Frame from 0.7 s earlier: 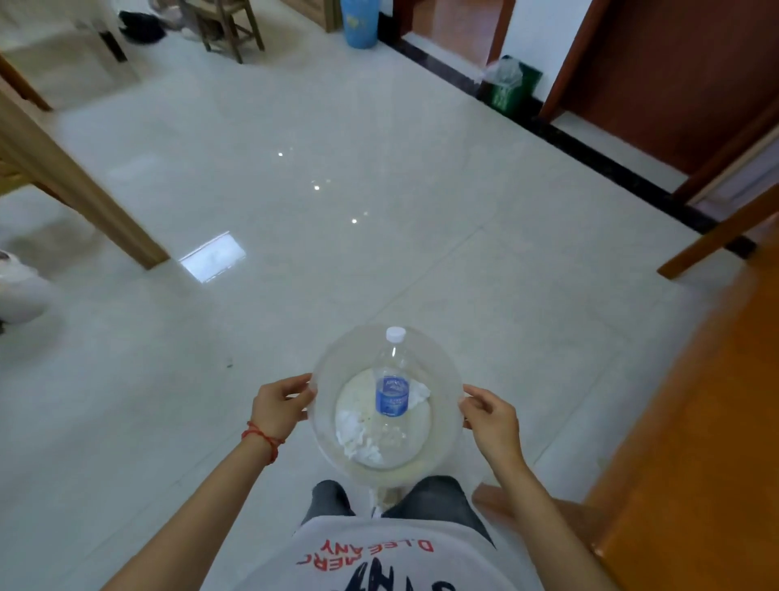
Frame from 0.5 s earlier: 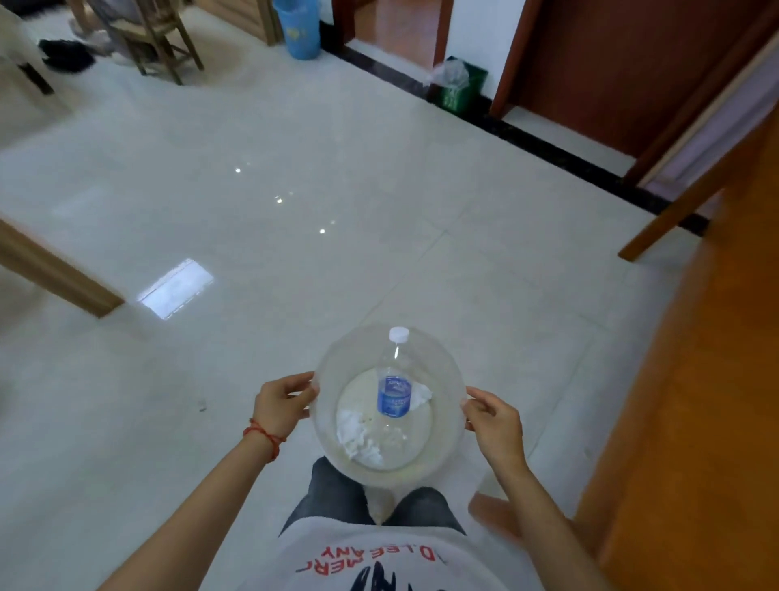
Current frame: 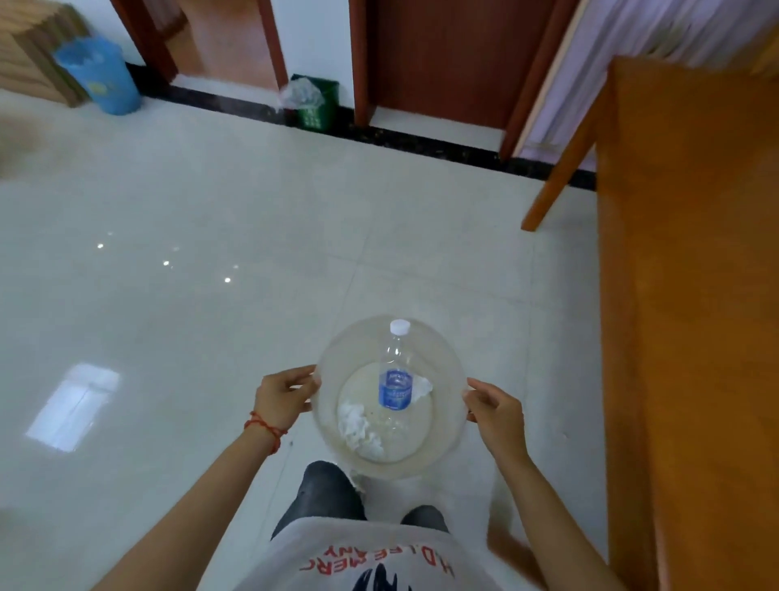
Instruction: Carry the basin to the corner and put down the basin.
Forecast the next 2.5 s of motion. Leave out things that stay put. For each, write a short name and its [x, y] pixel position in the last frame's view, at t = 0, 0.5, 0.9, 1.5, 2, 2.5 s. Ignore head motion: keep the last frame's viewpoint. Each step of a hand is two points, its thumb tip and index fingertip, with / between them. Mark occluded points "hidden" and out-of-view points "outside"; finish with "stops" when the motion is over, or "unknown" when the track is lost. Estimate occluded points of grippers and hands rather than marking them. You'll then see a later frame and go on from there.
translucent plastic basin with bottle and tissues: [389, 397] [427, 275] [472, 188] [499, 114] [509, 123] [504, 176]
left hand: [319, 379]/[317, 370] [372, 251]/[370, 249] [424, 167]/[421, 168] [462, 97]/[460, 99] [479, 110]/[477, 111] [479, 165]/[477, 165]
right hand: [466, 393]/[468, 380] [490, 276]/[492, 271] [528, 189]/[530, 187] [542, 117]/[544, 118] [544, 131]/[544, 130] [532, 183]/[533, 184]

